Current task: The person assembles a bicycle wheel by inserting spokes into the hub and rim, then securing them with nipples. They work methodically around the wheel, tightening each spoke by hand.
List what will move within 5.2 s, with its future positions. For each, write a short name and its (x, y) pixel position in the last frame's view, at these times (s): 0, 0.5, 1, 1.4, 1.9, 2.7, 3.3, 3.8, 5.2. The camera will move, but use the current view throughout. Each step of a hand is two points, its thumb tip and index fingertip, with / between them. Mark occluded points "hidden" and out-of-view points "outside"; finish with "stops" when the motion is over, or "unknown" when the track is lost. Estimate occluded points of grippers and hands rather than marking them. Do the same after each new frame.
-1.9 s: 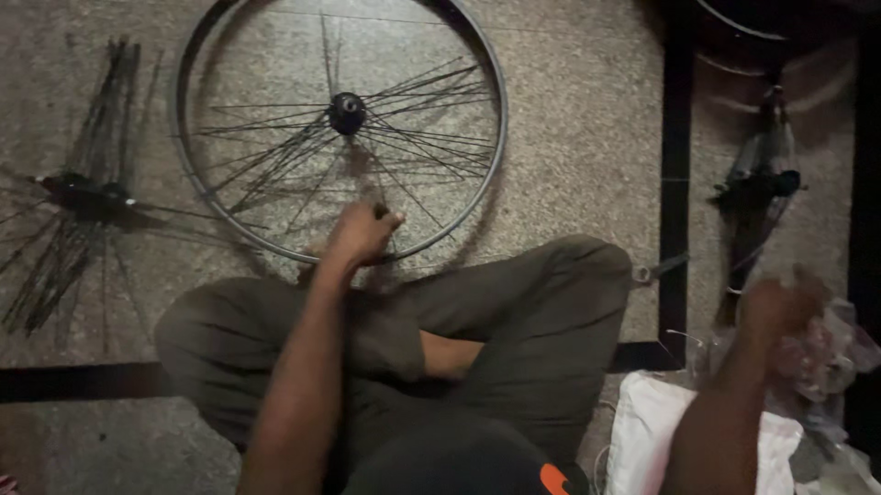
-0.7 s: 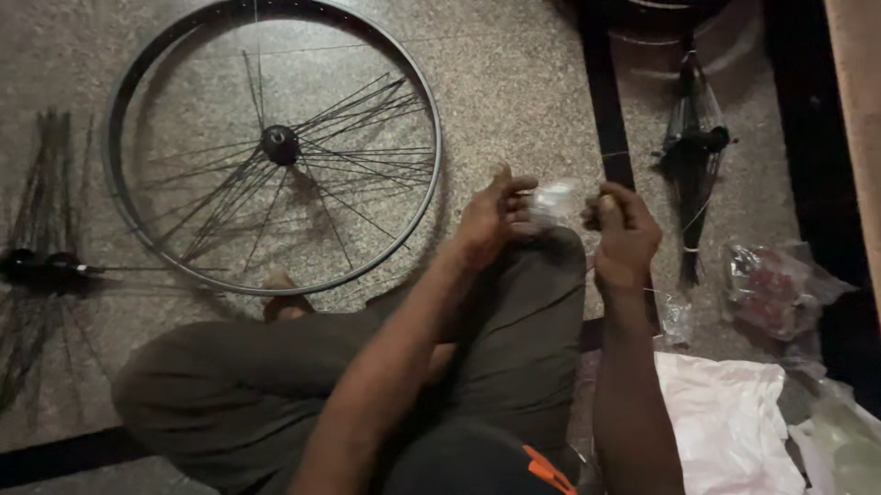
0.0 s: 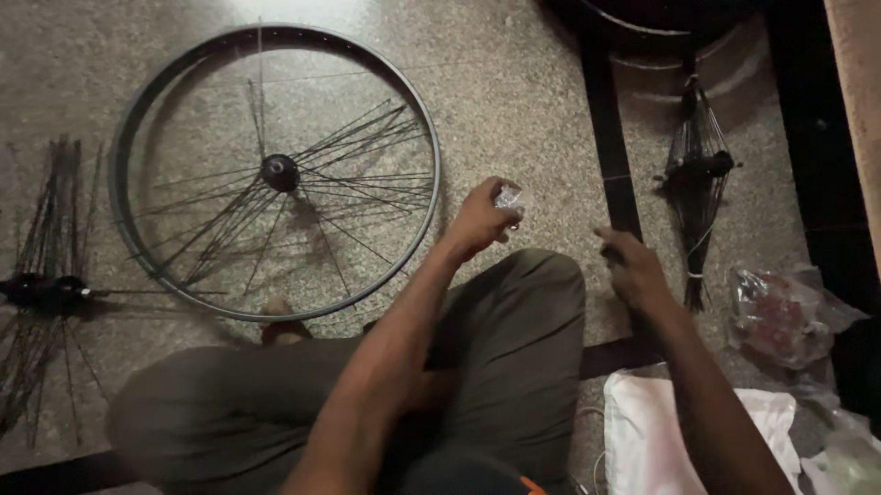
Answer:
small clear plastic nipple packet: (509, 201) (546, 207) (527, 202) (550, 208) (559, 189) (563, 184) (580, 188) (574, 187) (618, 176)
knife with reddish handle: hidden (637, 257) (644, 280) (649, 295) stops
hub with tied spoke bundle: (697, 170) (697, 170) (697, 170) (697, 170) (697, 170) (697, 170) (697, 170) (697, 170) (776, 180)
left hand: (521, 211)/(518, 194) (541, 201)/(541, 204) (519, 192)/(518, 196) (538, 191)/(538, 195) (540, 169)/(541, 182) (538, 197)/(537, 204) (523, 214)/(524, 219) (509, 213)/(508, 220) (585, 174)/(579, 171)
right hand: (609, 268)/(600, 237) (562, 226)/(556, 212) (624, 237)/(627, 238) (555, 205)/(554, 199) (553, 187)/(552, 188) (558, 198)/(569, 180) (588, 190)/(584, 178) (596, 179)/(588, 160) (711, 204)/(717, 189)

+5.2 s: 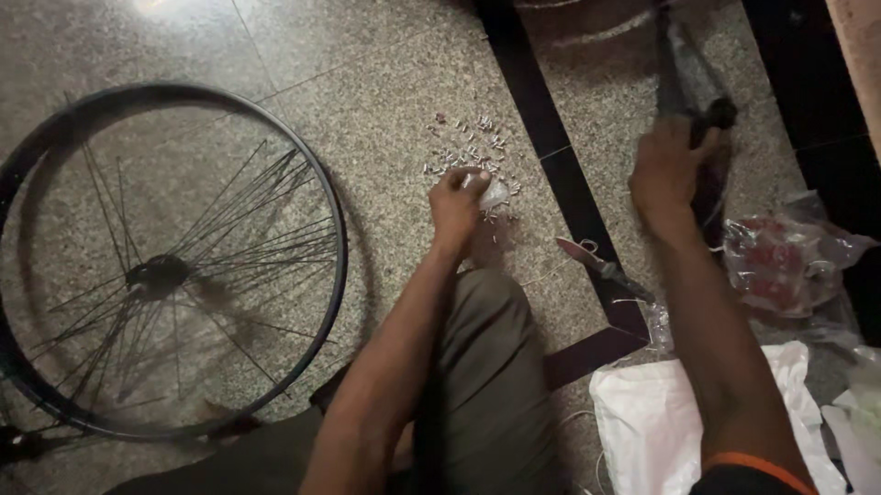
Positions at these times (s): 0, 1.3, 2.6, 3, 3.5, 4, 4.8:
bicycle wheel rim: (165, 261) (158, 269) (175, 255) (150, 259) (145, 251) (120, 254) (121, 257)
black hub with loose spokes: (157, 276) (157, 276) (148, 284) (121, 285) (116, 267) (93, 270) (90, 275)
small clear plastic nipple packet: (489, 191) (233, 340) stops
hub with tied spoke bundle: (695, 127) (363, 458) stops
handful of silver spoke nipples: hidden (438, 179) (419, 228) (277, 379) (283, 378) (276, 377) (267, 380)
left hand: (484, 174)/(480, 170) (326, 379)/(316, 356) (271, 392)/(261, 396) (235, 369)/(235, 386) (237, 345)/(233, 352) (224, 347)/(218, 353) (223, 345)/(214, 353)
right hand: (638, 165)/(641, 146) (442, 207)/(429, 172) (424, 200)/(423, 198) (267, 351)/(263, 346) (274, 355)/(272, 352) (273, 357)/(272, 355) (264, 367)/(267, 355)

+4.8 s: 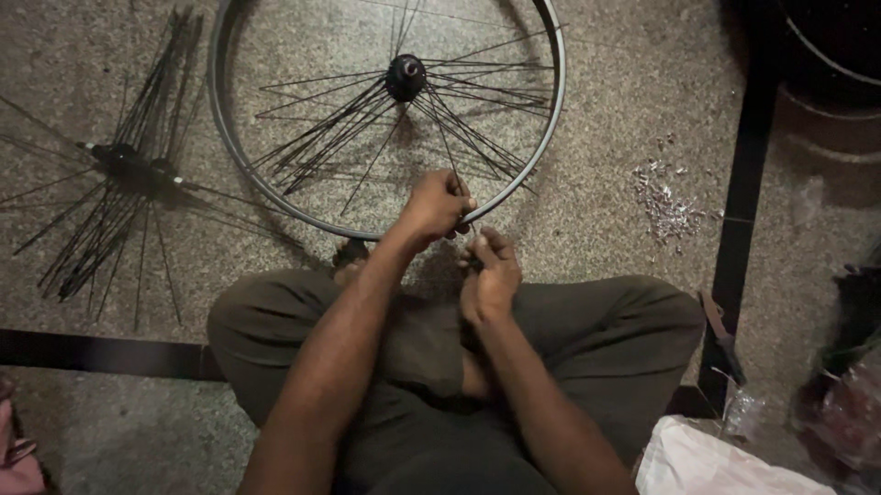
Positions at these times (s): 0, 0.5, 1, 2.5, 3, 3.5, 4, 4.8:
bicycle wheel rim: (387, 80) (393, 82) (388, 79) (368, 92) (371, 88) (365, 83) (361, 78) (376, 87)
handful of silver spoke nipples: (474, 250) (478, 252) (474, 249) (481, 249) (489, 248) (488, 239) (488, 238) (490, 248)
left hand: (476, 201)/(464, 202) (477, 199)/(465, 203) (475, 199)/(464, 202) (461, 225)/(462, 200) (476, 221)/(466, 198) (477, 217)/(465, 197) (472, 213)/(464, 195) (474, 225)/(468, 207)
right hand: (482, 239)/(484, 231) (490, 236)/(486, 232) (490, 229)/(480, 232) (493, 229)/(487, 230) (497, 236)/(496, 226) (495, 226)/(497, 217) (503, 217)/(494, 215) (498, 227)/(497, 218)

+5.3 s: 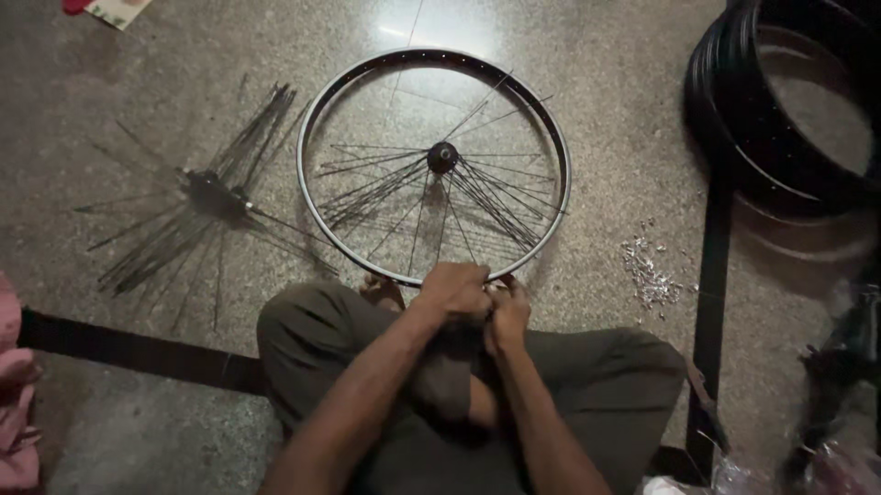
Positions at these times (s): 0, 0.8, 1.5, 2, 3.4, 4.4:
bicycle wheel rim: (434, 168) (434, 218) (426, 175) (426, 175) (424, 166) (413, 151)
black hub with loose spokes: (442, 158) (434, 199) (426, 157) (424, 150) (445, 164) (424, 129)
handful of silver spoke nipples: (496, 296) hidden hidden hidden (543, 253) (496, 276)
left hand: (484, 298)/(478, 283) (468, 340)/(467, 335) (465, 197)/(456, 197) (461, 193)/(456, 185) (502, 270)/(493, 266) (484, 227)/(473, 228)
right hand: (497, 289)/(497, 278) (469, 283)/(472, 277) (478, 211)/(474, 215) (462, 167)/(464, 153) (547, 234)/(546, 244) (503, 264)/(498, 256)

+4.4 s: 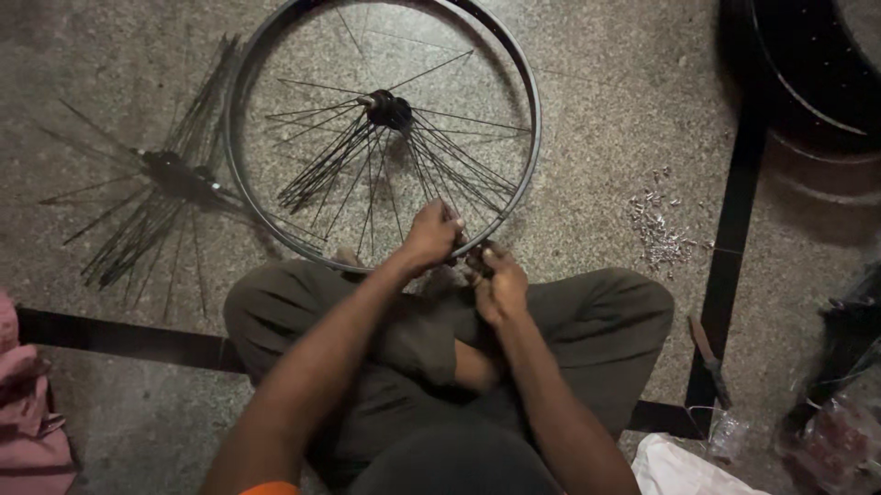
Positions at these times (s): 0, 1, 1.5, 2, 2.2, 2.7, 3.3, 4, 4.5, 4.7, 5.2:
bicycle wheel rim: (383, 131) (378, 123) (371, 126) (371, 126) (369, 125) stops
handful of silver spoke nipples: (480, 265) (474, 257) (475, 251) (476, 251) (477, 252) (475, 252) (472, 257) (470, 254) stops
right hand: (487, 253)/(482, 244) (482, 239)/(480, 230) (479, 236)/(479, 231) (483, 233)/(482, 230) (482, 233)/(481, 231) (481, 233)/(481, 231) (478, 240)/(479, 233) (471, 244)/(474, 237) (482, 230)/(476, 233) (477, 237)/(480, 224) (483, 233)/(479, 224)

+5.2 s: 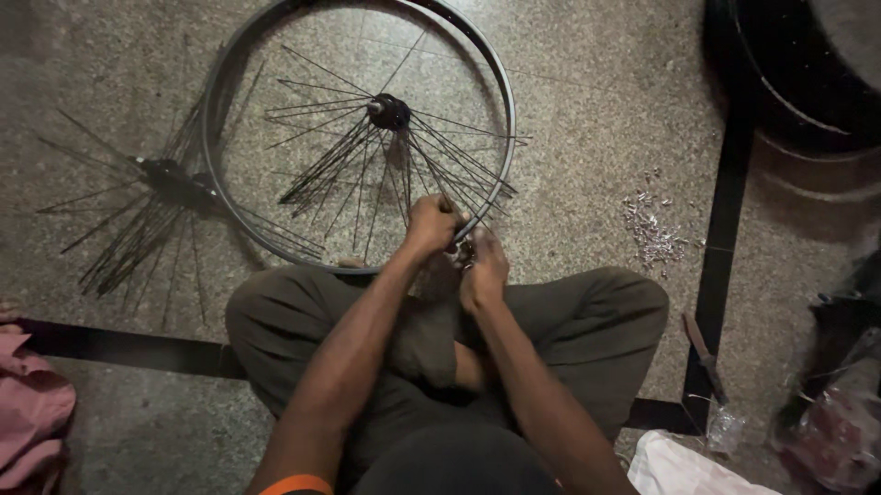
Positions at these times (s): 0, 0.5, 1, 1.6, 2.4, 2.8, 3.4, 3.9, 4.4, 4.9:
bicycle wheel rim: (358, 129) (357, 134) (356, 134) (355, 136) (361, 145) (364, 134) (363, 133) (403, 120) (395, 125) (391, 127)
black hub with loose spokes: (388, 113) (387, 118) (384, 118) (395, 121) (392, 132) (367, 120) (358, 123) (404, 102) (396, 112) (397, 117)
handful of silver spoke nipples: (467, 253) (463, 255) (470, 252) (502, 253) (500, 249) (476, 250) (473, 252) (475, 262) stops
left hand: (465, 213)/(455, 217) (465, 217)/(454, 221) (461, 216)/(436, 202) (472, 189)/(472, 179) (482, 216)/(468, 210) (442, 211)/(436, 203) (452, 225)/(444, 220) (456, 226)/(453, 224) (462, 219)/(457, 218) (467, 226)/(463, 224)
right hand: (479, 237)/(474, 228) (477, 238)/(474, 229) (471, 243)/(473, 234) (507, 244)/(510, 234) (519, 233)/(508, 229) (488, 228)/(482, 229) (488, 233)/(481, 236) (493, 240)/(484, 244) (491, 246)/(484, 249) (477, 253)/(480, 244)

